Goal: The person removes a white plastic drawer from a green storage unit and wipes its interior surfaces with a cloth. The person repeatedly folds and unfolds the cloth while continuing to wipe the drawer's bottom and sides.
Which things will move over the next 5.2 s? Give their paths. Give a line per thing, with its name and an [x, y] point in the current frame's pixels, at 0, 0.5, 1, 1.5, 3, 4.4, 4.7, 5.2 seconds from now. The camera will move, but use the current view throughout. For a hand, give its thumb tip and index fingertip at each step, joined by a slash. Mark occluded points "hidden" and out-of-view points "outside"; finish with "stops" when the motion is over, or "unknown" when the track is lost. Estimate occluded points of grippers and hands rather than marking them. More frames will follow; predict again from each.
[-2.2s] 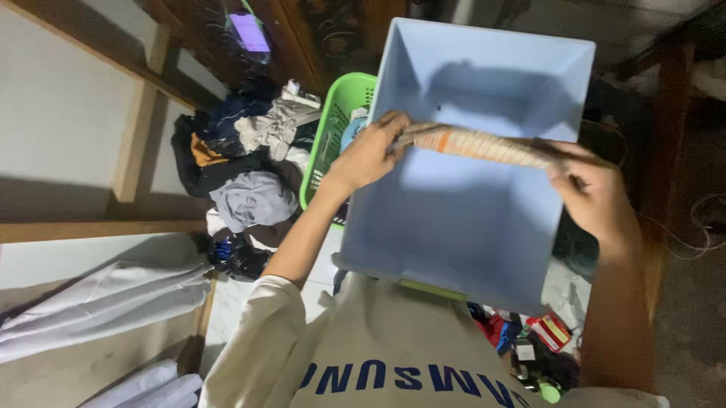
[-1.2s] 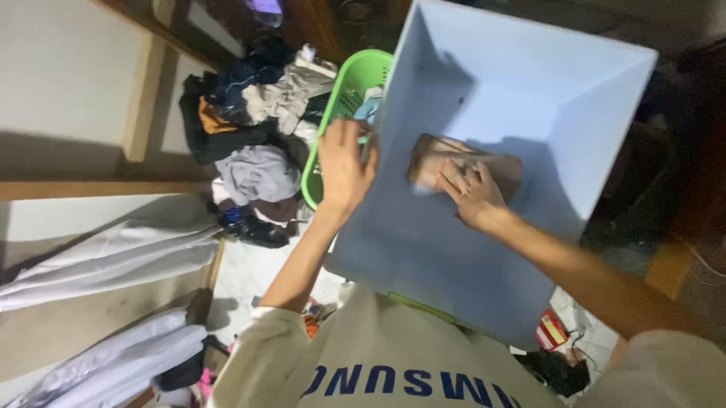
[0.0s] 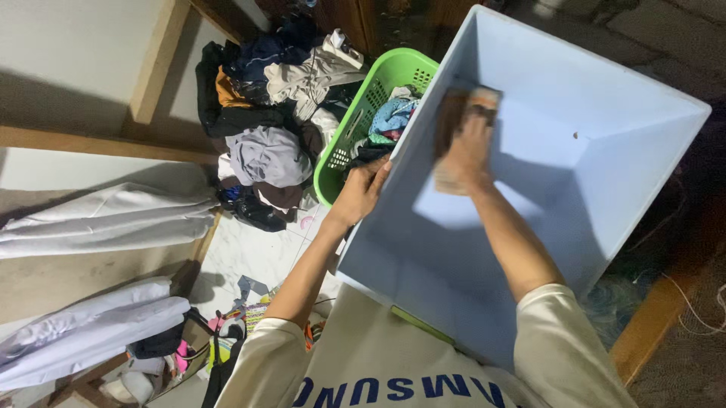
pale blue-white plastic drawer: [513, 195] [506, 195] [507, 194] [508, 189] [501, 185] [439, 158] [432, 150] [431, 145]
beige cloth with orange stripes: [465, 138] [430, 179] [422, 191] [512, 152] [444, 172] [417, 155] [414, 149] [425, 105]
left hand: [388, 166]/[390, 159] [386, 164]/[389, 152] [388, 167]/[389, 162] [390, 169]/[395, 156] [387, 170]/[389, 160] [328, 162]/[322, 145] [323, 152]/[322, 131] [330, 157]/[327, 138]
right hand: [443, 159]/[463, 135] [418, 193]/[433, 172] [417, 204]/[426, 186] [493, 149]/[517, 117] [437, 182]/[454, 184] [403, 150]/[430, 155] [389, 167]/[394, 140] [394, 117]/[406, 87]

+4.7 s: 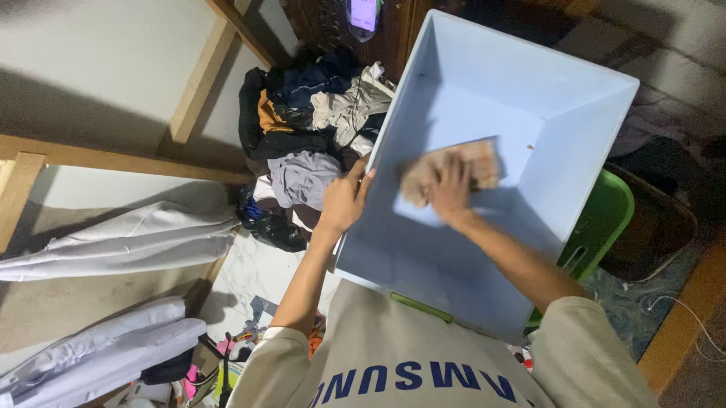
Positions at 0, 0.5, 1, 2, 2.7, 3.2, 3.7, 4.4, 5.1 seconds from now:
pale blue-white plastic drawer: [482, 176] [481, 171] [472, 164] [465, 173] [469, 175] [478, 173] [476, 174] [481, 168] [483, 175]
beige cloth with orange stripes: [450, 171] [464, 129] [446, 167] [451, 120] [425, 218] [429, 192] [423, 167] [445, 143] [483, 141]
left hand: [372, 173]/[371, 153] [379, 178]/[375, 159] [370, 174]/[367, 141] [363, 176]/[363, 147] [364, 185]/[362, 157] [370, 184]/[368, 155] [369, 183]/[370, 172] [371, 185]/[369, 177] [370, 185]/[374, 180]
right hand: [425, 188]/[430, 162] [432, 139]/[445, 111] [413, 180]/[426, 150] [422, 141]/[433, 112] [425, 220]/[426, 209] [416, 197]/[424, 192] [422, 184]/[427, 166] [423, 154]/[441, 120] [459, 143]/[489, 116]

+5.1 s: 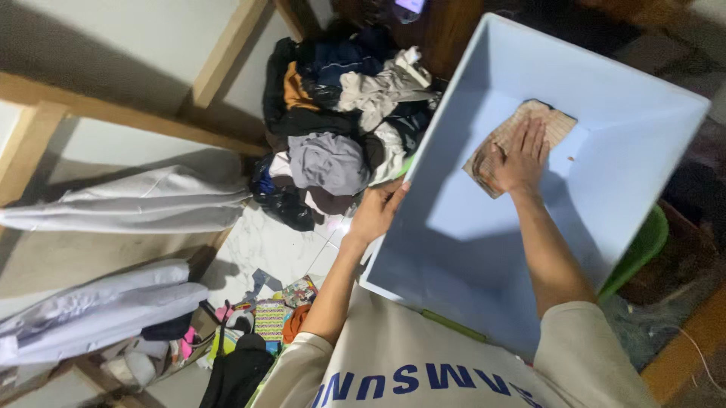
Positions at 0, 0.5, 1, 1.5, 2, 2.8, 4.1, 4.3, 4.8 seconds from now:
pale blue-white plastic drawer: [530, 187] [523, 192] [520, 185] [521, 189] [519, 192] stops
beige cloth with orange stripes: [518, 146] [508, 199] [489, 218] [512, 143] [423, 194] [442, 170] [455, 126] [454, 133] [466, 147]
right hand: [492, 146]/[529, 120] [481, 201]/[518, 191] [455, 231]/[485, 218] [474, 163]/[513, 134] [411, 215]/[421, 191] [427, 204]/[437, 179] [445, 165]/[454, 132] [439, 169]/[451, 134] [440, 175]/[461, 144]

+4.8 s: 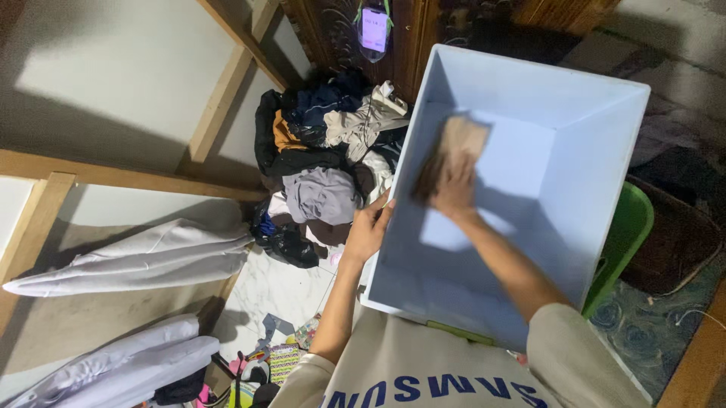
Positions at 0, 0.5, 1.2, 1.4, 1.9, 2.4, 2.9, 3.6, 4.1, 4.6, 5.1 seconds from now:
beige cloth with orange stripes: [453, 161] [449, 222] [509, 190] [508, 208] [469, 278] [525, 253] [479, 276] [338, 366] [316, 351] [337, 351] [313, 361]
left hand: [393, 202]/[390, 189] [395, 203]/[391, 190] [398, 203]/[395, 191] [397, 204]/[393, 193] [401, 204]/[399, 197] [410, 226]/[406, 203] [411, 264]/[418, 252] [311, 328]/[311, 319] [261, 360]/[259, 355] [283, 319]/[282, 318] [267, 353]/[261, 335]
right hand: [431, 190]/[448, 158] [417, 244]/[446, 230] [481, 201]/[517, 184] [482, 224]/[496, 222] [476, 268]/[469, 272] [543, 286]/[535, 263] [558, 292]/[532, 272] [351, 349]/[343, 329] [357, 328]/[353, 321] [378, 343]/[375, 339] [347, 347]/[340, 341]

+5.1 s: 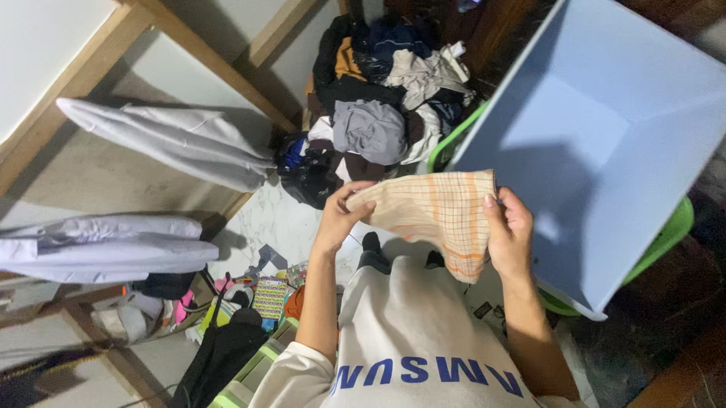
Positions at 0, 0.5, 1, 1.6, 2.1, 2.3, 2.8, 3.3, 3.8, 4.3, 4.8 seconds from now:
beige cloth with orange stripes: [431, 215] [328, 216] [298, 221] [265, 216] [292, 221] [303, 211] [314, 208] [317, 224] [235, 210] [194, 236] [278, 233]
left hand: [374, 206]/[373, 187] [261, 207]/[264, 207] [235, 237]/[245, 239] [264, 222]/[265, 236] [294, 249]/[289, 231] [301, 252]/[289, 220] [307, 230]/[312, 225] [266, 230]/[246, 221] [146, 234]/[140, 219] [253, 216]/[247, 204] [268, 232]/[266, 218]
right hand: [487, 197]/[478, 194] [392, 193]/[383, 199] [358, 172]/[356, 161] [271, 257]/[277, 236] [321, 199]/[320, 200] [318, 196]/[310, 196] [330, 190]/[323, 193] [360, 184]/[363, 182] [363, 181]/[363, 178] [277, 235]/[268, 198] [297, 227]/[287, 208]

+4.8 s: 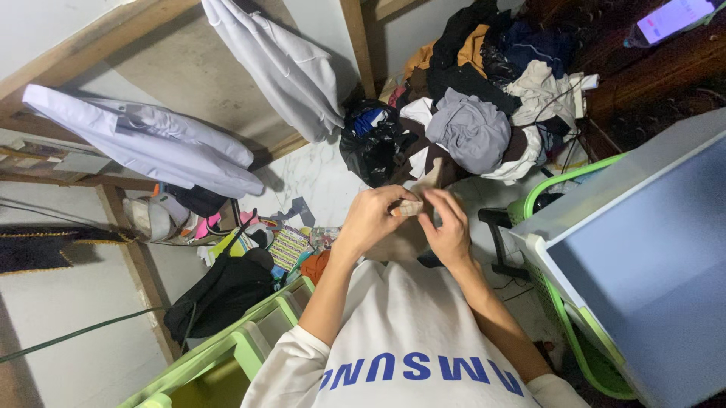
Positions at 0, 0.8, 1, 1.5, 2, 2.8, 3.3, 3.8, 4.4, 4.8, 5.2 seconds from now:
beige cloth with orange stripes: [408, 215] [386, 195] [390, 188] [391, 191] [402, 220] [403, 153] [392, 169] [401, 176] [399, 185] [409, 195] [478, 192]
left hand: [406, 212]/[411, 198] [286, 184]/[287, 174] [273, 191]/[273, 189] [266, 200]/[268, 206] [240, 205]/[246, 209] [404, 186]/[403, 178] [402, 194]/[404, 185] [385, 195]/[386, 194] [342, 190]/[342, 188] [345, 177]/[347, 177] [405, 146]/[405, 144]
right hand: [421, 215]/[423, 194] [477, 184]/[478, 178] [489, 154]/[490, 150] [513, 140]/[508, 141] [574, 170]/[555, 183] [420, 183]/[421, 177] [412, 194]/[413, 186] [426, 192]/[419, 177] [453, 180]/[459, 194] [464, 199]/[467, 193] [562, 209]/[567, 200]

